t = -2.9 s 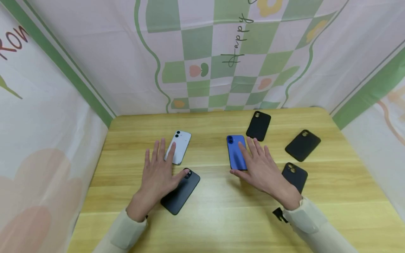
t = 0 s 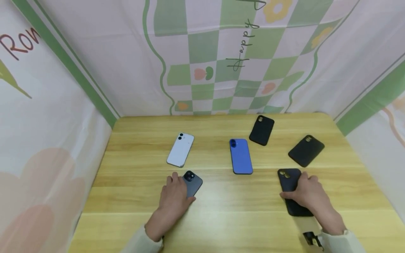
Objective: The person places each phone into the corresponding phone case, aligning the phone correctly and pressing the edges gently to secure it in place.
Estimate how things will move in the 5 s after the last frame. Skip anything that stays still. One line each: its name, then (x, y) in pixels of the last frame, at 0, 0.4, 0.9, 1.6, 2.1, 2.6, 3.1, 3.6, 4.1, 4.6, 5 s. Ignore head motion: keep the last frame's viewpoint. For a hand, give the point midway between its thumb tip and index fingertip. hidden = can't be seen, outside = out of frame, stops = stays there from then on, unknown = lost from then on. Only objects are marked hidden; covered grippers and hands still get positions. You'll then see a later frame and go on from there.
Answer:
dark gray phone: (187, 191) (188, 191) (187, 192) (188, 194) (189, 184) (194, 180) (203, 176) (205, 176) (210, 181) stops
black phone case: (295, 192) (295, 191) (295, 190) (295, 188) (287, 178) (266, 161) (237, 158) (221, 162) (212, 165) (209, 169) (209, 170)
left hand: (195, 191) (196, 190) (197, 190) (200, 188) (199, 174) (204, 166) (209, 162) (209, 158) (210, 154) (215, 157) (215, 157)
right hand: (303, 185) (302, 184) (304, 179) (299, 180) (296, 173) (276, 155) (249, 151) (231, 153) (221, 155) (219, 159) (224, 148)

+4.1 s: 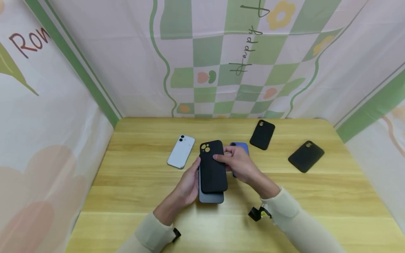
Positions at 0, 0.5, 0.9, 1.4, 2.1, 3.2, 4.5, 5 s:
black phone case: (213, 167) (210, 170) (210, 171) (212, 175) (214, 181) stops
left hand: (211, 156) (216, 159) (215, 159) (220, 163) (222, 166) (223, 170) (222, 170) (218, 170)
right hand: (222, 158) (220, 161) (225, 150) (222, 151) (223, 156) (225, 160) stops

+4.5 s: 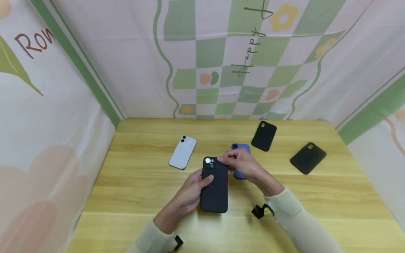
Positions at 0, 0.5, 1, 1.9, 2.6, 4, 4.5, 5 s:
dark gray phone: (214, 185) (215, 184) (210, 174) (204, 165) (206, 175) (201, 162) (202, 163) (202, 165)
black phone case: (214, 185) (215, 184) (210, 174) (204, 165) (206, 175) (201, 162) (202, 163) (202, 165)
left hand: (224, 171) (220, 171) (212, 163) (205, 156) (209, 161) (198, 150) (198, 152) (199, 154)
right hand: (227, 162) (228, 161) (225, 162) (221, 168) (226, 176) (228, 163) (230, 165) (230, 166)

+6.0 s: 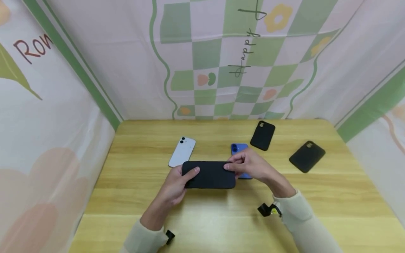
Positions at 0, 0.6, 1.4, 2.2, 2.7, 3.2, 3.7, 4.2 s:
dark gray phone: (209, 175) (204, 167) (204, 168) (206, 169) (205, 166) (204, 159) (203, 159) (203, 173)
black phone case: (209, 175) (204, 167) (204, 168) (206, 169) (205, 166) (204, 159) (203, 159) (203, 173)
left hand: (207, 168) (202, 160) (202, 161) (203, 161) (202, 158) (203, 157) (202, 158) (204, 167)
right hand: (234, 168) (235, 173) (227, 175) (230, 177) (231, 174) (226, 169) stops

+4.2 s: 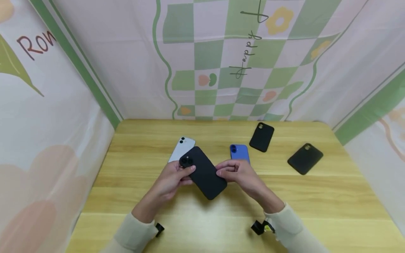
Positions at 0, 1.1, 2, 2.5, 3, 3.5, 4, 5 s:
dark gray phone: (203, 173) (204, 193) (203, 197) stops
black phone case: (203, 173) (204, 193) (203, 197) stops
left hand: (204, 167) (209, 184) (208, 189) (205, 190) (206, 192) (205, 192) (202, 179) (187, 154)
right hand: (225, 171) (220, 197) (219, 199) (220, 198) (221, 200) (222, 200) (225, 186) (280, 138)

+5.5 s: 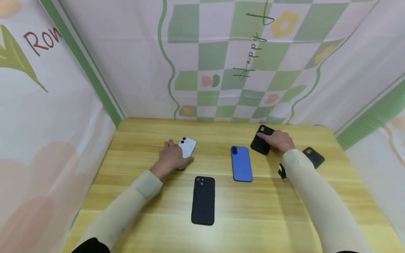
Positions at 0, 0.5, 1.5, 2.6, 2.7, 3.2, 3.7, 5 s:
white phone: (184, 151) (185, 152) (186, 151) (187, 148) (189, 148) (198, 151) (206, 154) (213, 168)
black phone case: (263, 140) (264, 140) (266, 138) (270, 135) (269, 135) (255, 132) (238, 134) (212, 147)
left hand: (194, 157) (194, 156) (193, 152) (197, 145) (198, 144) (204, 144) (209, 146) (215, 142)
right hand: (274, 140) (273, 141) (277, 136) (281, 133) (281, 132) (262, 129) (245, 130) (220, 142)

